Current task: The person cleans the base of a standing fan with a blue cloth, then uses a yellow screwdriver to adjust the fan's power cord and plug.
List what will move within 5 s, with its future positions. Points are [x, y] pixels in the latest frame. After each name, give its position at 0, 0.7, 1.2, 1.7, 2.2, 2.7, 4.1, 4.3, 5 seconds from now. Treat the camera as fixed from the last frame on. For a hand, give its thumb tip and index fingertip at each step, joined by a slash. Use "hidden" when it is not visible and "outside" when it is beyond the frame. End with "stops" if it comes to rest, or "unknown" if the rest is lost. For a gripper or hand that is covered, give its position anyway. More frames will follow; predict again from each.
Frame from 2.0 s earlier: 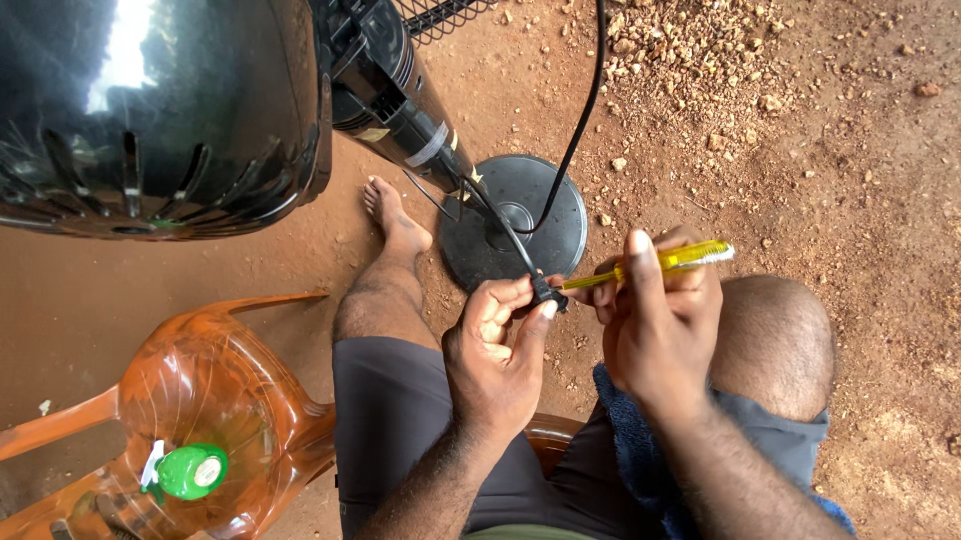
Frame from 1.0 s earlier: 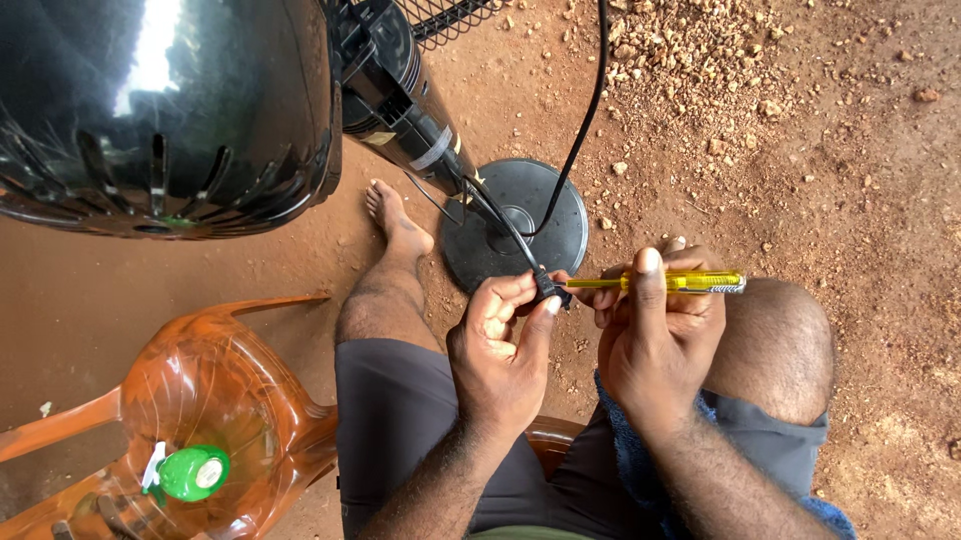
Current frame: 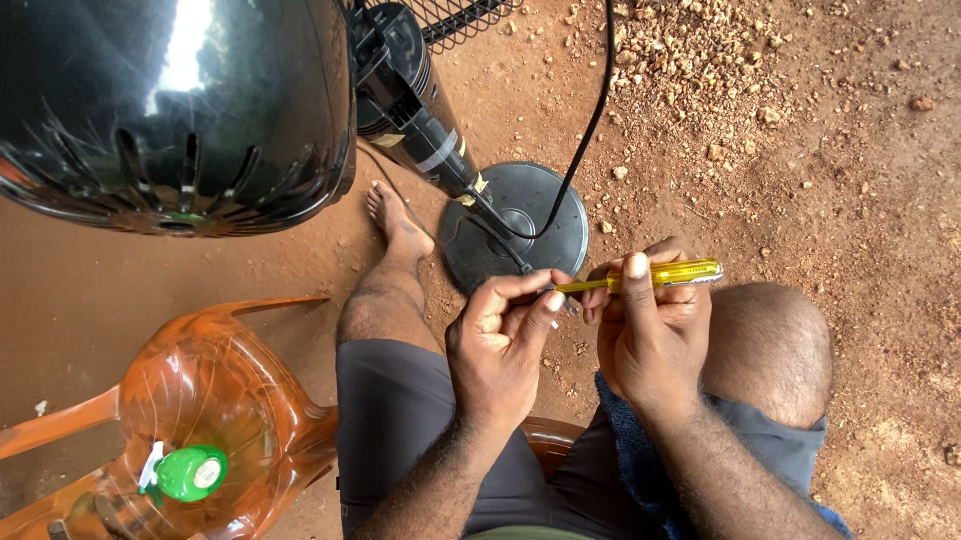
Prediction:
yellow screwdriver: [638, 278] [665, 258] [612, 271] [660, 260] [640, 266] [625, 274] [618, 301] [625, 278] [639, 291]
left hand: [553, 300]/[546, 285] [560, 306]/[518, 265] [529, 294]/[502, 263] [531, 300]/[515, 255] [531, 294]/[526, 255] [537, 295]/[530, 263] [539, 299]/[528, 268] [538, 300]/[528, 264] [542, 293]/[532, 257]
right hand: [645, 259]/[641, 267] [700, 234]/[662, 249] [557, 303]/[582, 282] [642, 258]/[618, 243] [635, 259]/[623, 252] [621, 264]/[621, 268] [597, 286]/[609, 297] [613, 267]/[617, 276] [624, 278]/[630, 284]

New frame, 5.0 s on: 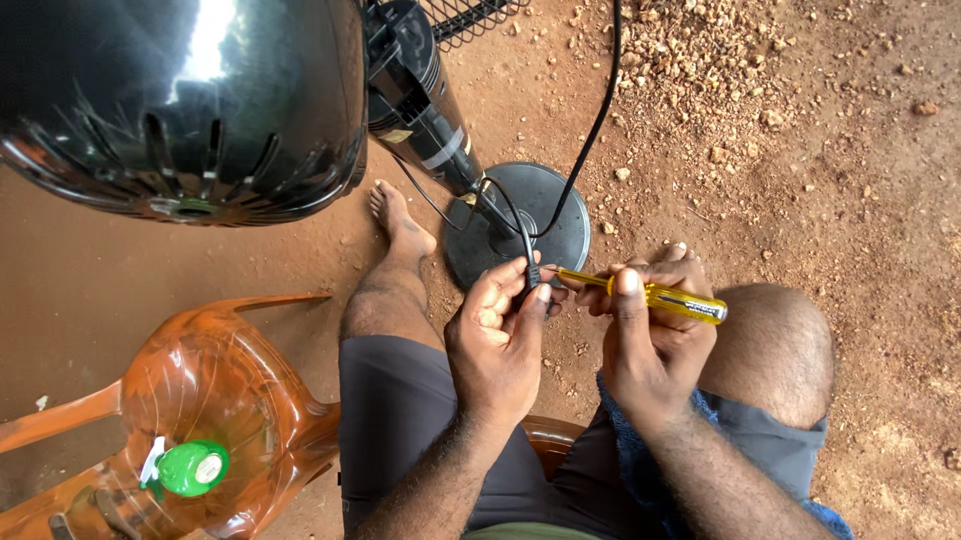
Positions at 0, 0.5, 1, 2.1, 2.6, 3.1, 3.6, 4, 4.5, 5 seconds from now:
yellow screwdriver: [638, 291] [628, 297] [622, 272] [630, 278] [626, 290] [626, 301] [600, 322] [620, 270] [615, 298] [624, 263]
right hand: [623, 278]/[629, 285] [608, 278]/[614, 293] [616, 262]/[616, 268] [622, 270]/[627, 277] [616, 278]/[622, 281] [605, 288]/[611, 295] [574, 305]/[589, 307] [619, 258]/[619, 269] [592, 282]/[608, 297] [635, 251]/[631, 254]

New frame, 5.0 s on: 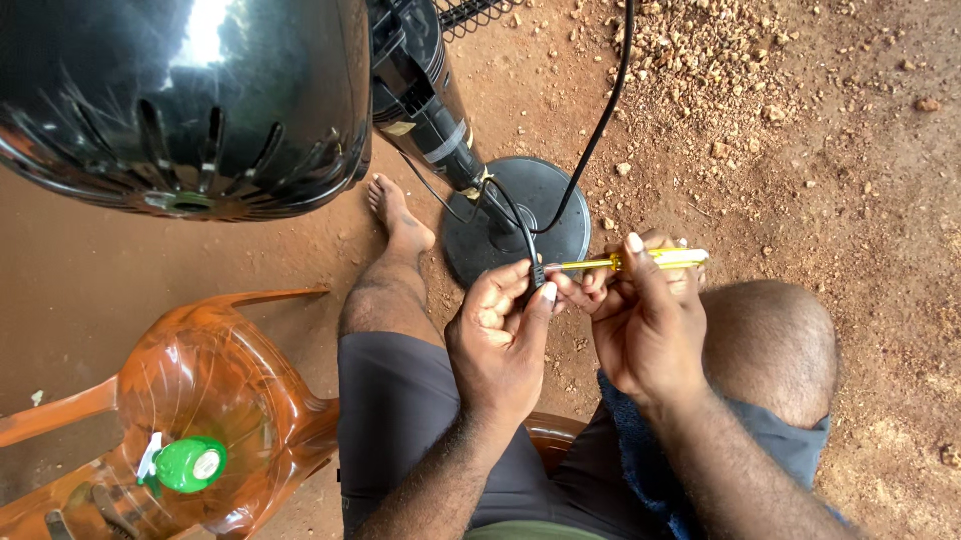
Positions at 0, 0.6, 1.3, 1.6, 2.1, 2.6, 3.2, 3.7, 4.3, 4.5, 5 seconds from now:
yellow screwdriver: [625, 261] [632, 293] [627, 297] [612, 309] [593, 330] [613, 315] [609, 302] [635, 305] [614, 270] [615, 267] [605, 271]
black power plug with cord: [538, 283] [534, 280] [531, 285] [525, 287] [524, 288] [527, 289] [526, 285] [537, 287] [530, 282] [498, 294] [507, 295]
left hand: [547, 294]/[535, 265] [547, 288]/[532, 259] [546, 292]/[528, 259] [543, 293]/[521, 261] [541, 289]/[521, 262] [544, 295]/[522, 264] [542, 294]/[525, 265] [553, 292]/[532, 260] [539, 289]/[519, 259] [521, 280]/[527, 267] [521, 277]/[528, 293]
right hand: [635, 249]/[631, 252] [615, 279]/[625, 290] [606, 284]/[616, 292] [588, 300]/[599, 302] [569, 310]/[584, 310] [594, 302]/[600, 305] [587, 290]/[593, 303] [621, 288]/[631, 299] [624, 255]/[614, 256] [632, 250]/[627, 248] [623, 251]/[615, 256]

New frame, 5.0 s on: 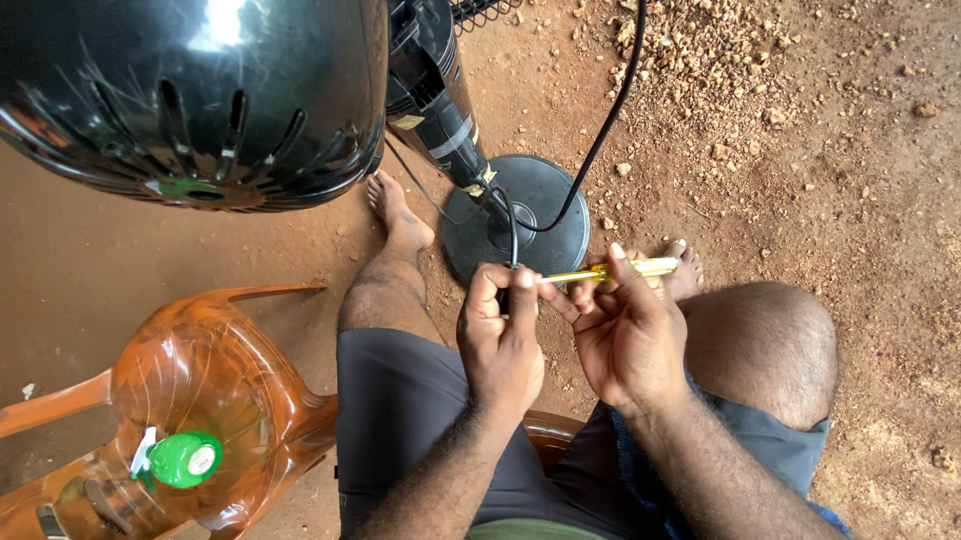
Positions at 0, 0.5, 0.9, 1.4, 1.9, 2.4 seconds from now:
yellow screwdriver: [607, 272] [622, 259] [622, 266] [632, 260] [635, 273] [622, 284]
black power plug with cord: [508, 294] [520, 302] [564, 307] [552, 307] [533, 292] [532, 290]
left hand: [522, 276]/[528, 292] [467, 281]/[497, 264] [556, 316]/[548, 287] [549, 314]/[552, 295] [530, 299]/[528, 286] [530, 300]/[524, 289]
right hand: [625, 251]/[616, 257] [608, 253]/[599, 250] [578, 275]/[603, 259] [622, 253]/[605, 241] [634, 259]/[643, 264] [613, 268]/[627, 284]

